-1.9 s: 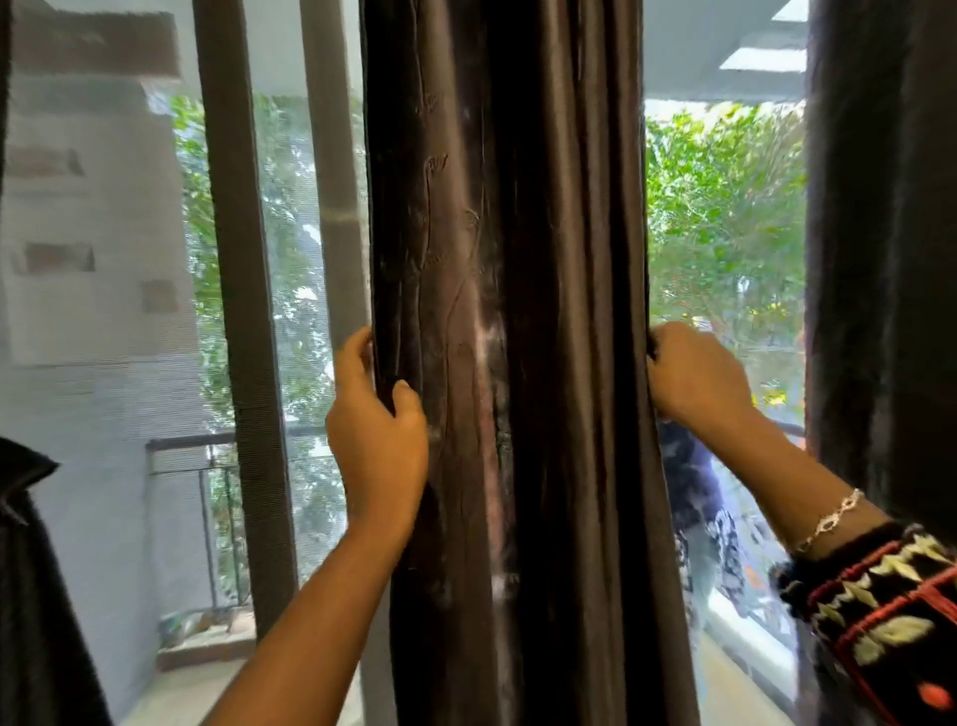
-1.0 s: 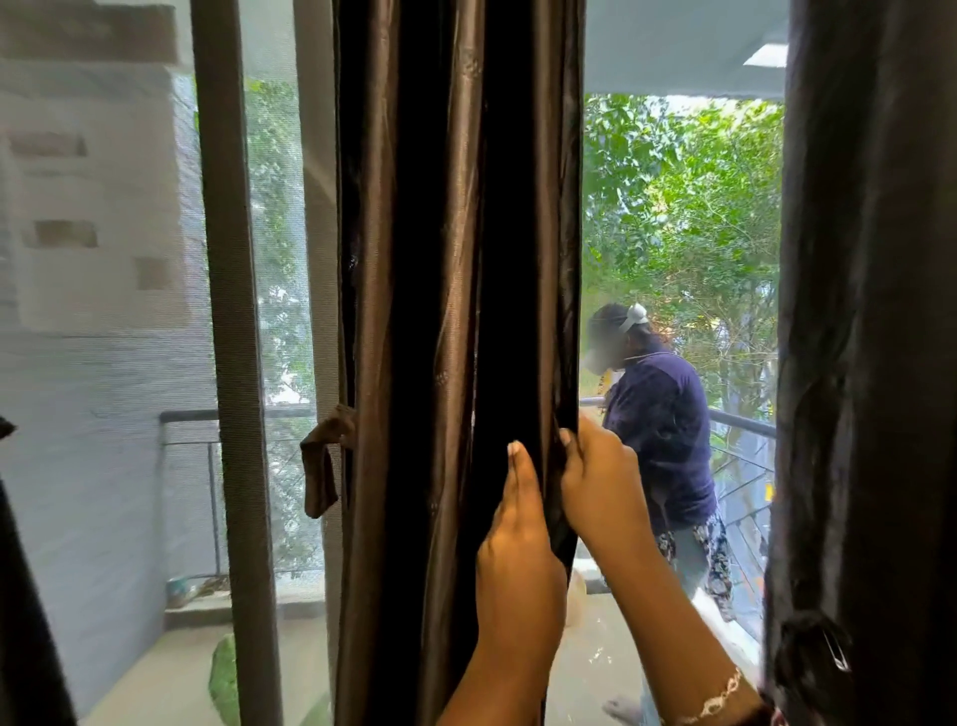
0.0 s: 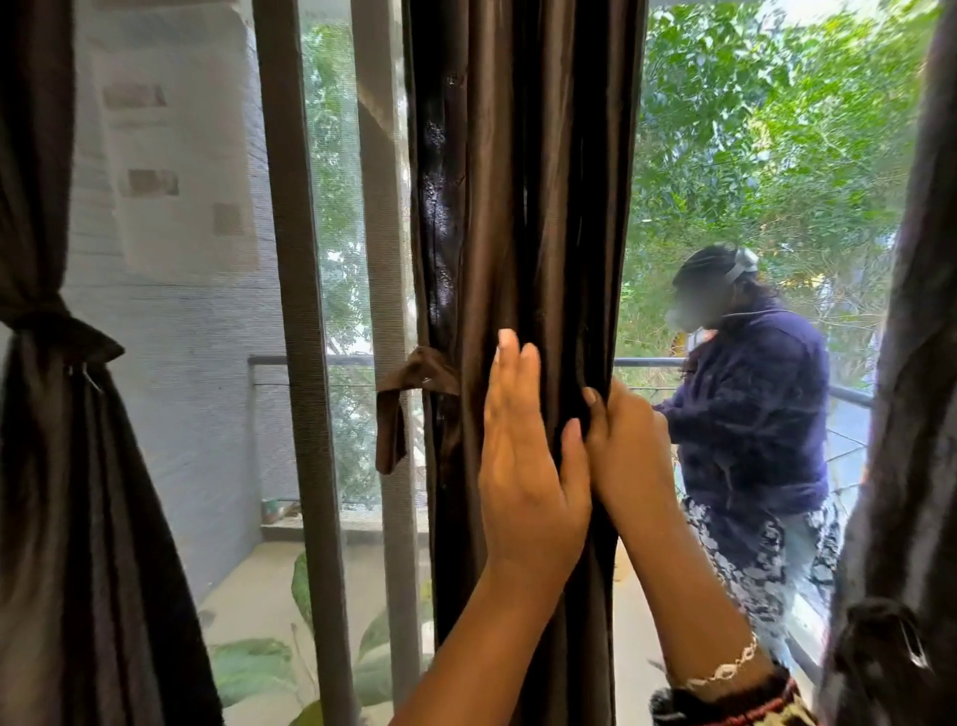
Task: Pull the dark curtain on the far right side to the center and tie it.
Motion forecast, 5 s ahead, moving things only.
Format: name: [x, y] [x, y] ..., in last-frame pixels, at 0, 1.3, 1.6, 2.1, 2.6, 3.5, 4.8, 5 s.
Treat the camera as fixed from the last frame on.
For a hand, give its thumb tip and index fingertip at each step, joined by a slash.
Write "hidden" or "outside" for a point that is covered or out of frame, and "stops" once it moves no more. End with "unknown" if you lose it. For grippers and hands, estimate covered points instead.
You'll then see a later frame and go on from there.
dark brown curtain: [523, 299] [488, 347] [494, 337] [493, 331] [492, 328] [500, 320] [486, 338] [487, 332]
brown fabric curtain tie: [411, 386] [411, 386] [411, 386] [411, 386] [408, 370] [441, 418] [446, 407] [484, 376]
left hand: [562, 415]/[519, 342] [499, 427]/[452, 370] [508, 473]/[514, 389] [536, 461]/[527, 404] [422, 428]/[361, 373] [523, 364]/[524, 382] [465, 377]/[475, 366] [491, 368]/[497, 365]
right hand: [591, 380]/[578, 394] [555, 369]/[550, 379] [555, 371]/[547, 380] [531, 382]/[522, 400] [536, 384]/[528, 407] [501, 394]/[494, 411] [514, 420]/[518, 377] [496, 433]/[511, 369]

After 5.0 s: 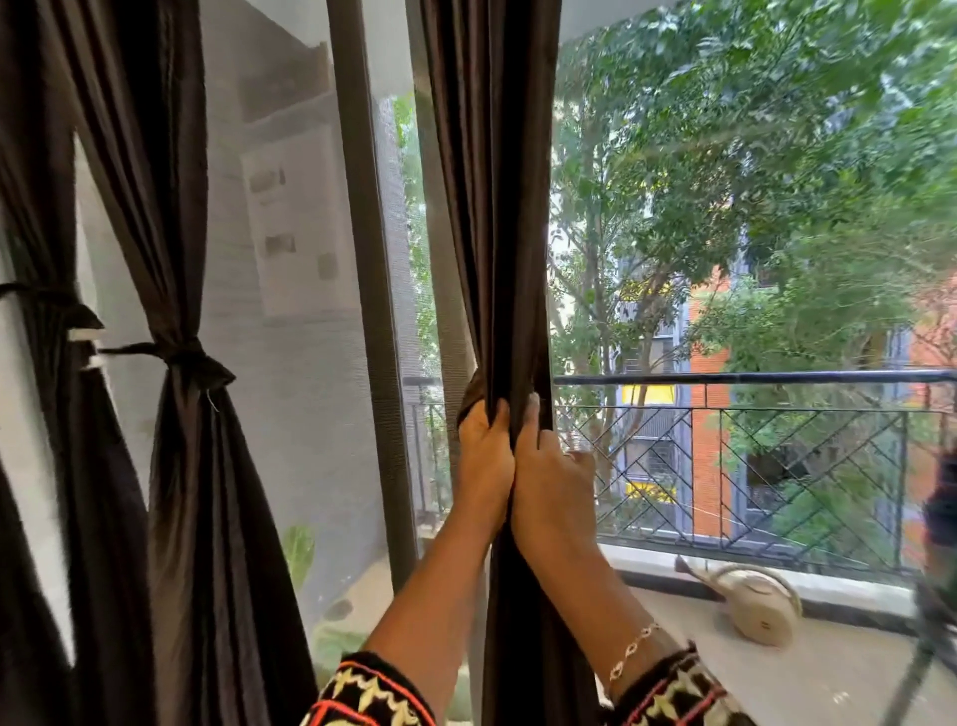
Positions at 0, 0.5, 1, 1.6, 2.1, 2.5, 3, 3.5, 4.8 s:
dark brown curtain: [511, 352] [492, 360] [485, 368] [481, 325] [484, 323] [488, 308] [494, 319] [480, 313] [457, 349]
brown fabric curtain tie: [471, 397] [542, 393] [550, 386] [496, 380] [496, 384] [502, 400] [497, 427] [481, 371] [472, 397]
left hand: [511, 388]/[523, 385] [510, 402]/[517, 399] [506, 406]/[505, 388] [501, 415]/[459, 366] [497, 429]/[492, 387] [496, 327]/[502, 355] [494, 389]/[507, 370] [487, 394]/[481, 393] [464, 392]/[461, 395]
right hand: [525, 454]/[540, 388] [530, 462]/[527, 452] [560, 366]/[530, 355] [538, 378]/[504, 358] [484, 396]/[484, 351] [504, 413]/[474, 382] [514, 451]/[488, 417] [489, 346]/[499, 338] [517, 405]/[490, 373]

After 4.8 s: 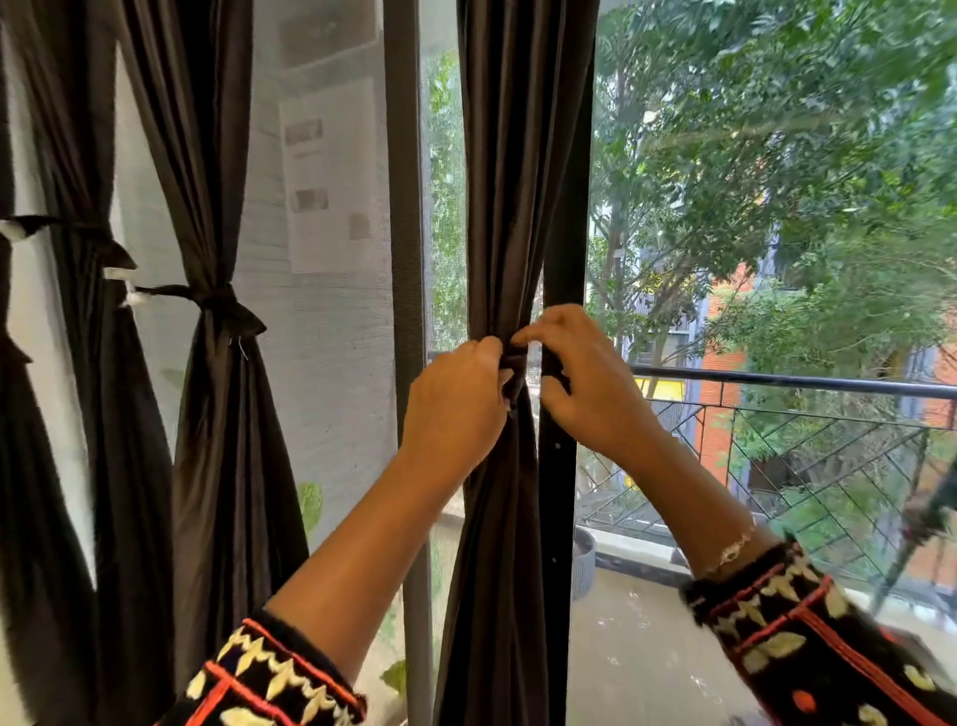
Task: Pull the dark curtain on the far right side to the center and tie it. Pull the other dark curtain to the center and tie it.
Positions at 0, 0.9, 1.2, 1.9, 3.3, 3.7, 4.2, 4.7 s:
dark brown curtain: [501, 314] [538, 316] [551, 327] [530, 665] stops
brown fabric curtain tie: [513, 364] [537, 371] [547, 371] stops
left hand: [503, 359]/[498, 362] [504, 377]/[513, 368] [494, 395]/[506, 377] [542, 445]/[521, 411] outside outside outside outside
right hand: [555, 377]/[531, 343] [558, 382]/[548, 377] [579, 377]/[568, 392] [618, 427]/[621, 402] outside outside outside outside

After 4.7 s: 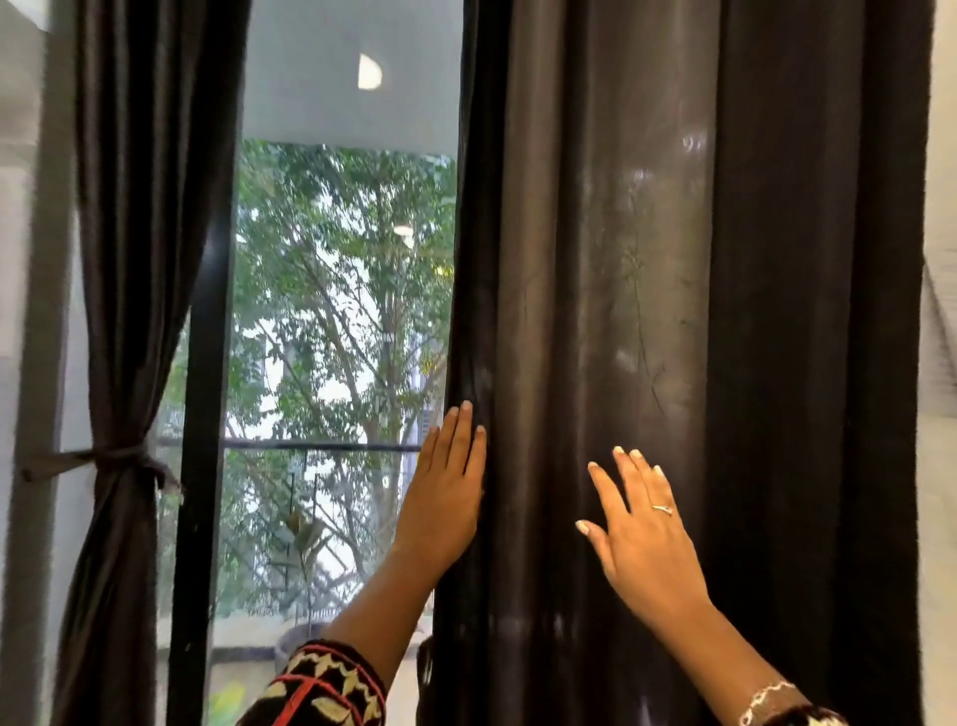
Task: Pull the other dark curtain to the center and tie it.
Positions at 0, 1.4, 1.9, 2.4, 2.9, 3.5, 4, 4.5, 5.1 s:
dark brown curtain: [680, 359] [301, 107] [373, 132] [569, 174] [634, 193] [672, 220] [728, 196] [744, 162] [816, 208]
left hand: [464, 487]/[471, 432] outside [252, 84]/[230, 48] [534, 113]/[502, 50] [678, 137]/[655, 86] [792, 152]/[738, 118] [749, 169]/[733, 123] [845, 183]/[845, 137] outside/[849, 131]
right hand: [588, 496]/[600, 470] [286, 126]/[316, 78] [413, 137]/[438, 94] [632, 111]/[657, 71] [836, 129]/[862, 93] [865, 123]/[871, 133] [934, 131]/[927, 78] outside [946, 163]/[936, 159]

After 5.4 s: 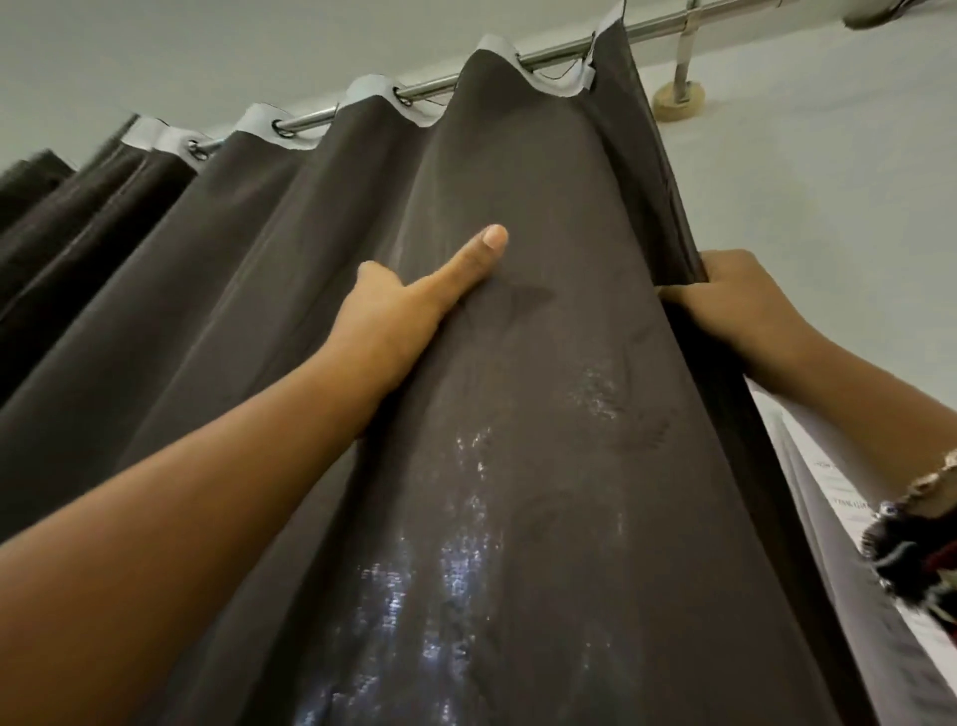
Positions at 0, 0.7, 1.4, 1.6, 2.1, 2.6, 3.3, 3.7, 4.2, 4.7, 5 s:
dark brown curtain: [449, 389] [399, 377] [446, 386] [391, 384] [367, 371] [363, 379] [399, 384] [368, 385] [397, 390] [451, 394] [415, 395]
left hand: [511, 224]/[422, 280] [511, 395]/[534, 371] [656, 392]/[681, 361] [627, 383]/[603, 361] [321, 369]/[226, 353] [340, 378]/[359, 353] [397, 337]/[375, 322] [230, 415]/[154, 405] [330, 410]/[350, 422] [382, 381]/[379, 367] [199, 400]/[120, 389]
right hand: [645, 293]/[647, 298] [591, 312]/[597, 315] [619, 293]/[674, 316] [602, 313]/[625, 325] [533, 302]/[575, 322] [538, 289]/[567, 338] [615, 336]/[618, 345] [557, 340]/[567, 340] [557, 344]/[562, 354] [594, 351]/[596, 361] [593, 356]/[596, 360]

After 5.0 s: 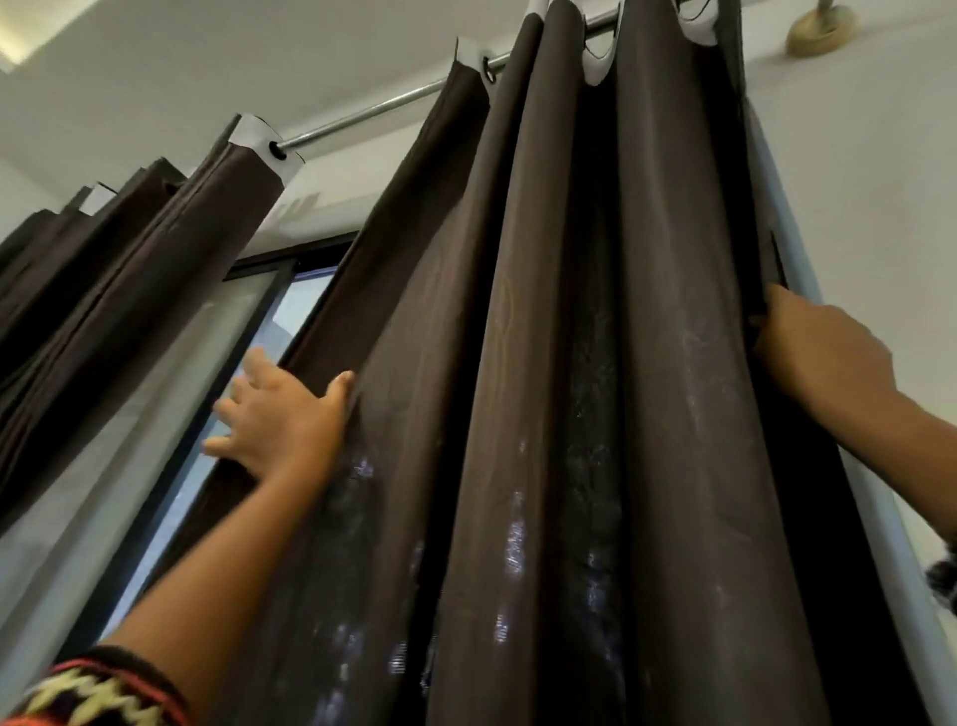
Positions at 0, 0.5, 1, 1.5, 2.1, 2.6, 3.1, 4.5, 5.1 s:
dark brown curtain: [553, 374] [612, 352] [850, 374] [757, 541] outside outside outside outside outside
left hand: [346, 381]/[274, 371] [506, 285]/[537, 352] outside/[859, 378] [612, 452]/[607, 433] [512, 617]/[500, 571] outside unknown
right hand: [775, 326]/[779, 331] [770, 332]/[770, 339] [889, 318]/[888, 322] [881, 391]/[898, 372] outside unknown

